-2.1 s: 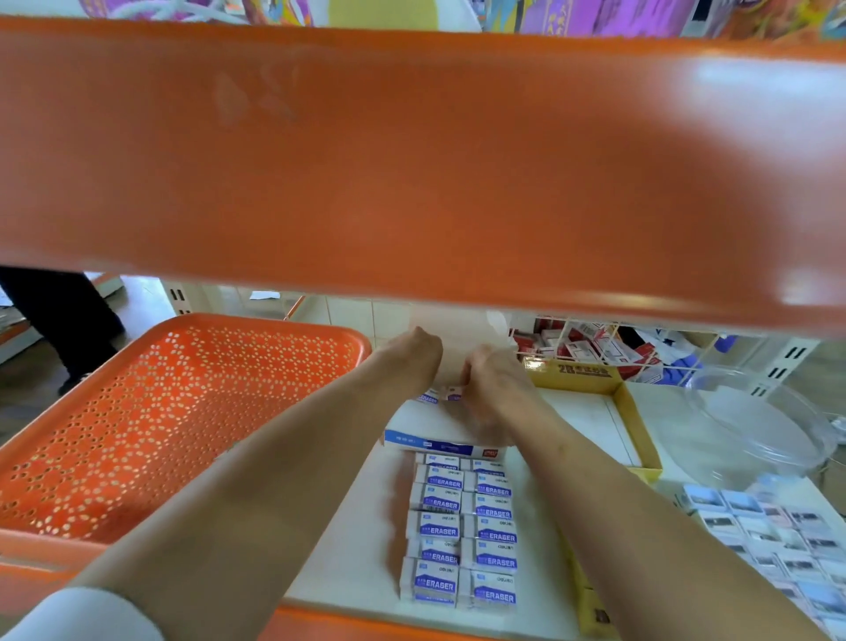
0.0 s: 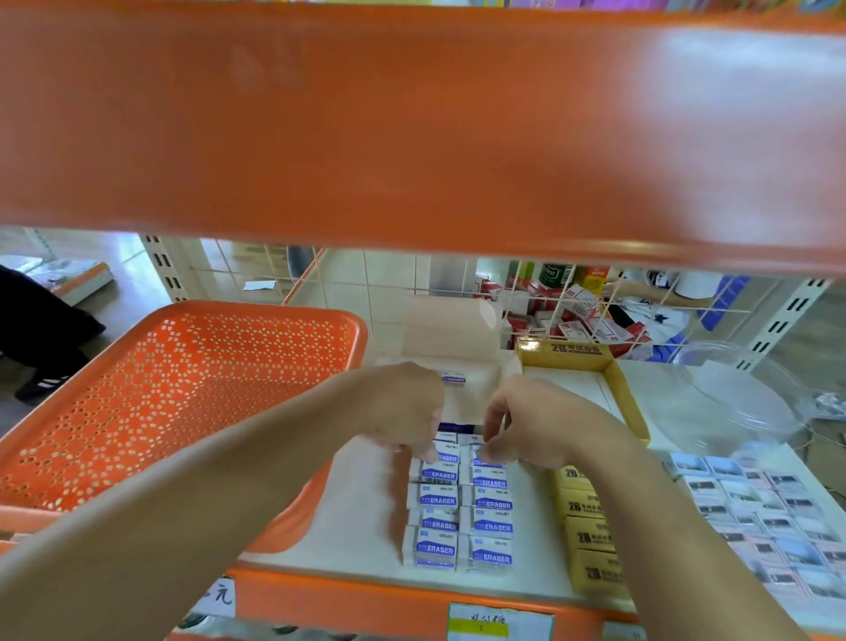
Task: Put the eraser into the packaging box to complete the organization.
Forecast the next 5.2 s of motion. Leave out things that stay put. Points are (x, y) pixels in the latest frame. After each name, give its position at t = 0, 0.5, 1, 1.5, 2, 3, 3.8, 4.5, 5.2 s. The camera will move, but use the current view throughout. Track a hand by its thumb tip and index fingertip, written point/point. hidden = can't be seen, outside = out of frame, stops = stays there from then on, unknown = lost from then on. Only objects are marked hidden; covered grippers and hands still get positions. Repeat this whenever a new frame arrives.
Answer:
white and blue eraser: (484, 449) (478, 372) (479, 378) (481, 382) (480, 382) (487, 383) stops
white and blue eraser: hidden (439, 441) (439, 441) (439, 441) (439, 441) (438, 441) (437, 441) (429, 397) (421, 402)
white and blue eraser: hidden (484, 445) (484, 445) (484, 445) (484, 445) (480, 443) (476, 450) (458, 390) (450, 388)
right hand: (478, 454)/(486, 450) (503, 362)/(496, 375) (486, 367)/(491, 370) (495, 367)/(493, 371) (496, 375)/(495, 372) (477, 442)/(483, 438) (477, 455)/(482, 457) (466, 386)/(467, 386) (459, 384)/(448, 381)

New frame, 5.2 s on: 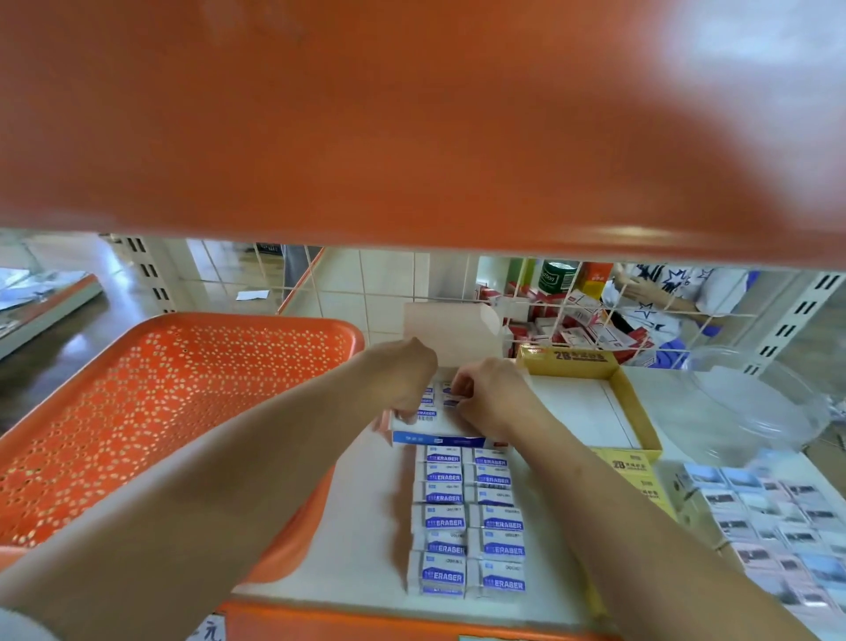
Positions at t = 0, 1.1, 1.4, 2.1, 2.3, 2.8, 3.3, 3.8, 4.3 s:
white and blue eraser: (443, 455) (444, 452) (430, 401) (451, 412) (457, 420) (463, 417) (459, 420) (455, 413) (455, 410)
white and blue eraser: (490, 459) (481, 453) (484, 395) (484, 401) (484, 402) (484, 401) (487, 400) hidden hidden
left hand: (416, 415)/(411, 383) (442, 464)/(421, 442) (415, 394)/(405, 391) (437, 395)/(430, 397) (446, 422)/(444, 406) (452, 417)/(453, 402) (442, 421)/(435, 401) (411, 421)/(409, 383) (422, 416)/(403, 396)
right hand: (462, 395)/(450, 392) (475, 450)/(481, 443) (487, 388)/(492, 390) (489, 391)/(491, 389) (494, 396)/(492, 390) (499, 406)/(496, 393) (504, 399)/(501, 397) (465, 417)/(471, 400) (464, 409)/(471, 403)

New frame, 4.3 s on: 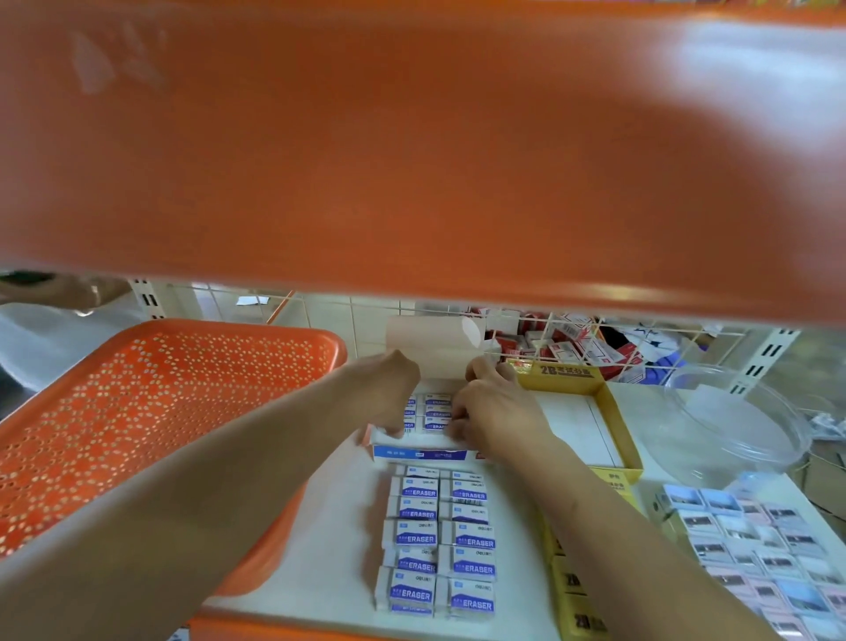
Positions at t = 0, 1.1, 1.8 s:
white and blue eraser: (418, 488) (418, 482) (403, 433)
white and blue eraser: (467, 490) (458, 464) (438, 437)
left hand: (404, 429)/(385, 408) (422, 478)/(407, 470) (395, 430)/(385, 409)
right hand: (446, 423)/(454, 416) (456, 465)/(463, 461) (443, 429)/(445, 424)

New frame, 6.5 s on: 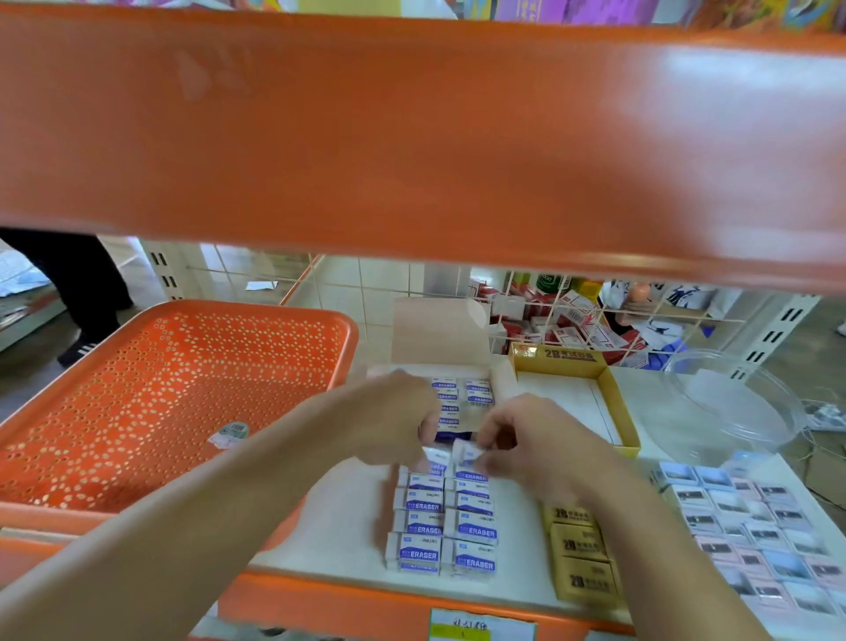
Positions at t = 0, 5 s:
right hand: (468, 459)/(477, 456) (469, 422)/(476, 426)

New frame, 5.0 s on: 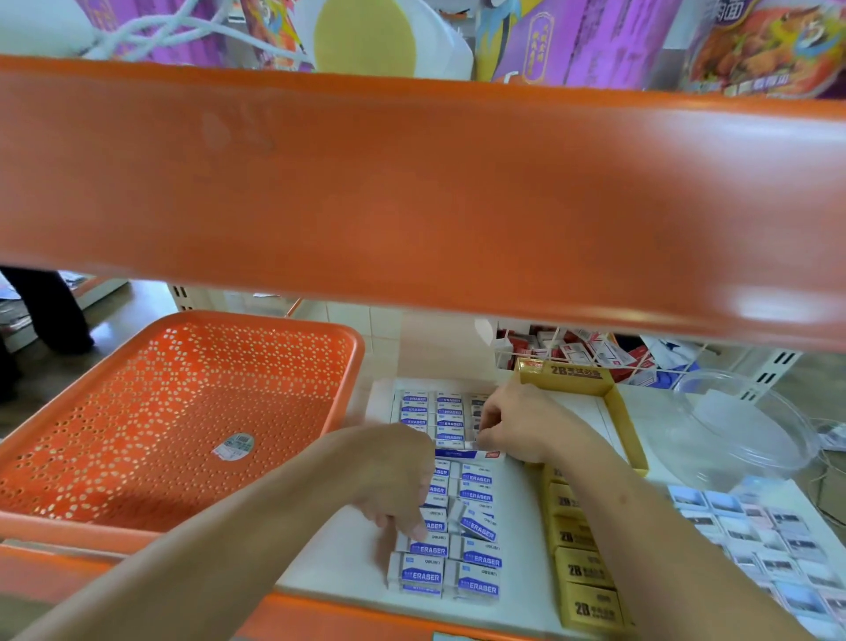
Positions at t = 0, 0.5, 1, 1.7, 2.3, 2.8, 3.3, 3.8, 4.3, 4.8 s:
white and blue eraser: hidden (431, 441) (423, 407) (424, 392) (419, 393) stops
white and blue eraser: hidden (428, 544) (428, 544) (428, 544) (428, 544) (429, 506) (431, 469) (420, 398) stops
white and blue eraser: (476, 521) (476, 521) (476, 521) (476, 521) (476, 521) (463, 516) (465, 451) (446, 396) stops
right hand: (474, 439)/(481, 442) (472, 442)/(478, 436) (472, 439)/(482, 418) (481, 426)/(480, 426) (462, 482)/(476, 477) (469, 535)/(479, 517) (468, 460)/(482, 468) (459, 392)/(456, 393) (463, 393)/(455, 394) (464, 452)/(471, 456)

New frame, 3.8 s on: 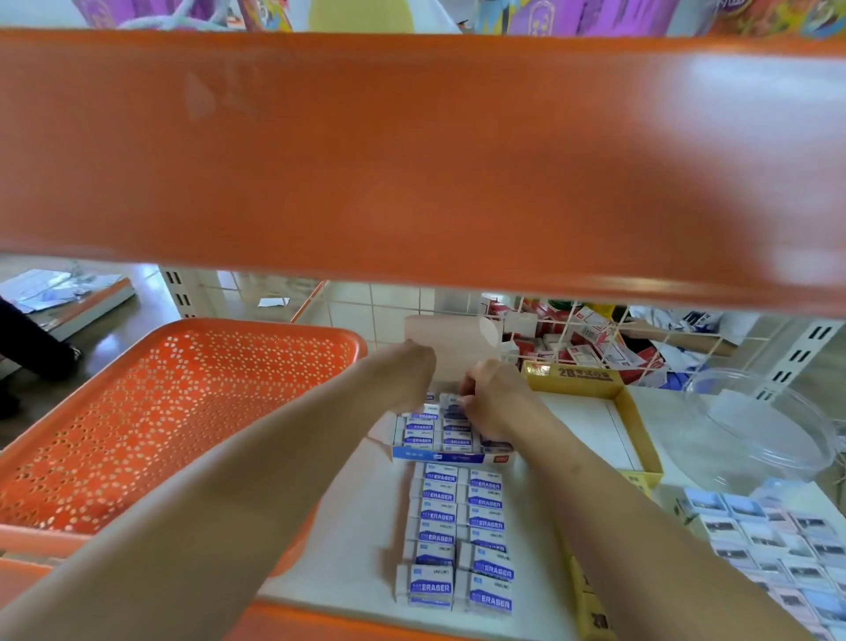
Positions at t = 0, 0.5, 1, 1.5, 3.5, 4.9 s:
white and blue eraser: hidden hidden hidden hidden (489, 568) (474, 511)
left hand: (409, 394)/(405, 393) (415, 410)/(411, 391) (430, 444)/(422, 435) (432, 587)/(415, 558) (410, 430)/(407, 430) (431, 548)/(428, 516)
right hand: (465, 397)/(463, 398) (469, 397)/(461, 399) (471, 458)/(479, 462) (476, 566)/(482, 541) (471, 447)/(480, 444) (473, 531)/(488, 527)

